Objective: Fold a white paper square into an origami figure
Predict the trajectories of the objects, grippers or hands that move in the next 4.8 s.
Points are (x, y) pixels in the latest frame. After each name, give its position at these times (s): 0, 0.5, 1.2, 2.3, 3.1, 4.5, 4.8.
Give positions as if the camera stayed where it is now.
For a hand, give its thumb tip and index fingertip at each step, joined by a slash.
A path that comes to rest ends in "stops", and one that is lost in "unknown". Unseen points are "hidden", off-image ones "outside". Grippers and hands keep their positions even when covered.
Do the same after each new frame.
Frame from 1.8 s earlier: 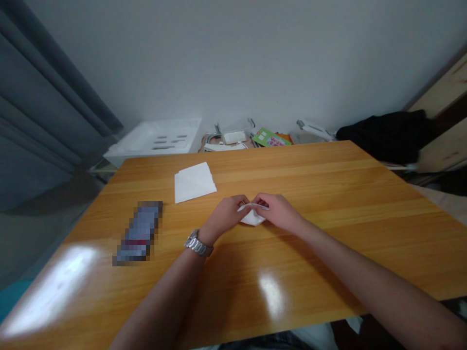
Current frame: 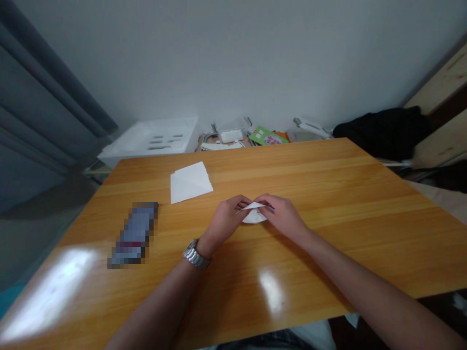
left hand: (254, 209)/(255, 207) (251, 211)/(255, 203) (244, 211)/(252, 205) (253, 211)/(254, 210) (245, 213)/(249, 209) stops
right hand: (261, 208)/(254, 205) (265, 206)/(258, 203) (259, 206)/(256, 205) (258, 211)/(256, 213) (253, 217)/(249, 212) (254, 212)/(253, 217) (257, 210)/(253, 213)

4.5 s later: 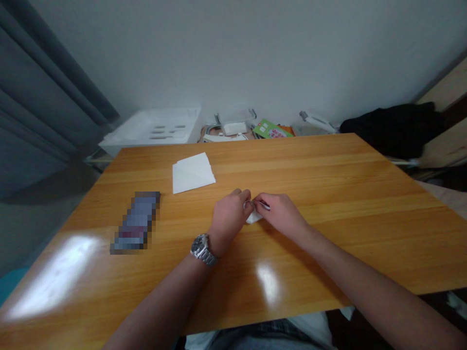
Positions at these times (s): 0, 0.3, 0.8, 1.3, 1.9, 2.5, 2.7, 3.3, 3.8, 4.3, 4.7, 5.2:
left hand: (248, 202)/(248, 205) (249, 206)/(252, 204) (249, 206)/(252, 202) (255, 208)/(252, 199) (253, 201)/(252, 198) (251, 197)/(249, 201) (252, 198)/(250, 203) (251, 198)/(249, 202) (256, 205)/(254, 208) (255, 207)/(254, 209) (258, 209)/(257, 210) (255, 206)/(256, 207)
right hand: (256, 204)/(255, 210) (260, 202)/(255, 205) (262, 203)/(256, 203) (265, 203)/(256, 202) (262, 202)/(259, 200) (263, 198)/(262, 198) (264, 198)/(264, 200) (266, 198)/(266, 202) (262, 206)/(261, 209) (262, 207)/(262, 210) stops

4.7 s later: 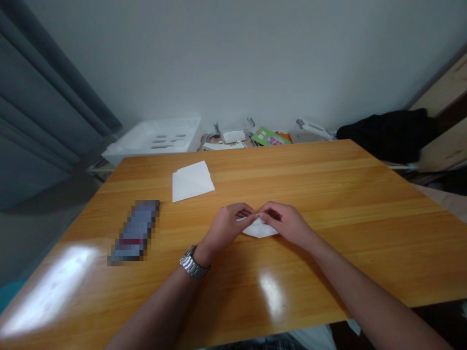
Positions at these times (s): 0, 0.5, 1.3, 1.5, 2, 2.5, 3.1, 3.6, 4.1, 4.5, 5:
folded white origami paper: (259, 227) (260, 225) (264, 218) (263, 219) (261, 225) (262, 228) (263, 221) (262, 218) (258, 213) stops
left hand: (257, 216)/(256, 218) (254, 214)/(255, 215) (242, 199)/(245, 195) (244, 199)/(247, 198) (252, 214)/(253, 215) (257, 217)/(256, 219) (252, 213)/(252, 216) (249, 210)/(249, 213) (244, 207)/(244, 209) stops
right hand: (261, 215)/(261, 219) (262, 215)/(263, 219) (265, 210)/(267, 218) (264, 210)/(267, 218) (262, 215)/(261, 222) (261, 218)/(260, 221) (266, 212)/(264, 216) (269, 210)/(267, 213) (271, 212)/(270, 215) (276, 209)/(274, 211) (277, 209)/(274, 211)

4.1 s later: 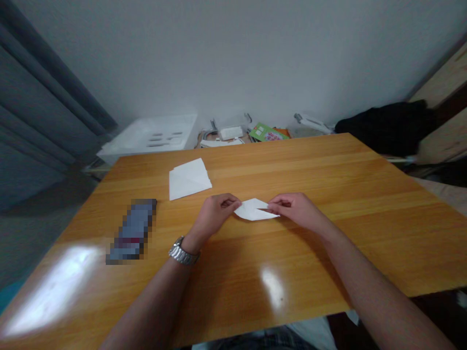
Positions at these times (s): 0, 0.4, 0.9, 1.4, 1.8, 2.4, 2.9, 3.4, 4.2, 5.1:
folded white origami paper: (255, 209) (257, 207) (256, 206) (254, 221) (252, 219) (251, 206) (253, 200) (256, 202) (254, 210) (255, 214)
left hand: (241, 204)/(241, 206) (240, 203)/(241, 201) (239, 203)/(239, 203) (250, 211)/(251, 208) (248, 209)/(248, 210) (245, 202)/(240, 202) (249, 204)/(241, 206) (251, 204)/(245, 201) (243, 205)/(245, 204) (249, 212)/(253, 205)
right hand: (268, 208)/(267, 211) (273, 205)/(271, 207) (274, 205)/(271, 206) (269, 212)/(267, 215) (272, 204)/(270, 204) (268, 201)/(264, 207) (258, 213)/(259, 199) (264, 210)/(259, 198) (266, 208)/(258, 206) (263, 209)/(256, 208)

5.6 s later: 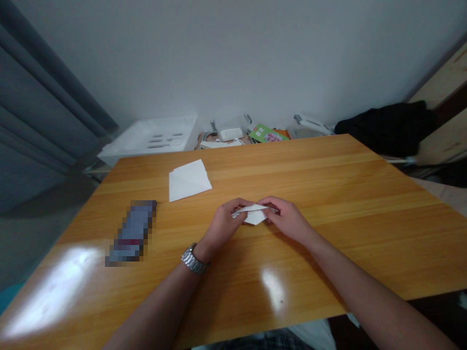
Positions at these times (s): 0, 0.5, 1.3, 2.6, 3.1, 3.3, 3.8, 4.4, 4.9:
folded white origami paper: (254, 214) (255, 214) (254, 218) (255, 218) (254, 219) (254, 222) (252, 225) (253, 232) (253, 232)
left hand: (245, 213)/(253, 206) (250, 217)/(256, 205) (254, 209)/(253, 212) (256, 210)/(253, 214) (254, 208)/(251, 212) (256, 208)/(253, 212) (256, 209)/(253, 214) (258, 211)/(254, 215) (256, 208)/(252, 211)
right hand: (264, 210)/(257, 208) (259, 210)/(257, 206) (260, 213)/(255, 208) (262, 205)/(262, 204) (262, 206)/(263, 207) (261, 207)/(261, 209) (260, 210)/(261, 213) (258, 214)/(260, 218) (254, 220)/(256, 225)

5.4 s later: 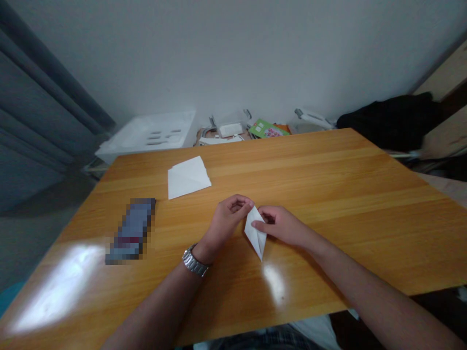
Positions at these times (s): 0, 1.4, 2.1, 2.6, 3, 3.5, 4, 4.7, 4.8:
folded white origami paper: (255, 230) (261, 223) (263, 222) (263, 224) (265, 229) (263, 225) (260, 220) (252, 205) (251, 203)
left hand: (255, 203)/(252, 206) (254, 204)/(257, 197) (254, 204)/(256, 202) (255, 205)/(255, 206) (255, 208)/(255, 207) (255, 204)/(254, 206) (248, 199)/(249, 202) (247, 199)/(242, 205) (244, 198)/(241, 202)
right hand: (252, 224)/(253, 226) (252, 215)/(254, 222) (254, 216)/(255, 221) (252, 218)/(256, 224) (255, 222)/(256, 231) (253, 219)/(257, 224) (252, 220)/(256, 219) (255, 215)/(258, 213) (256, 213)/(258, 211)

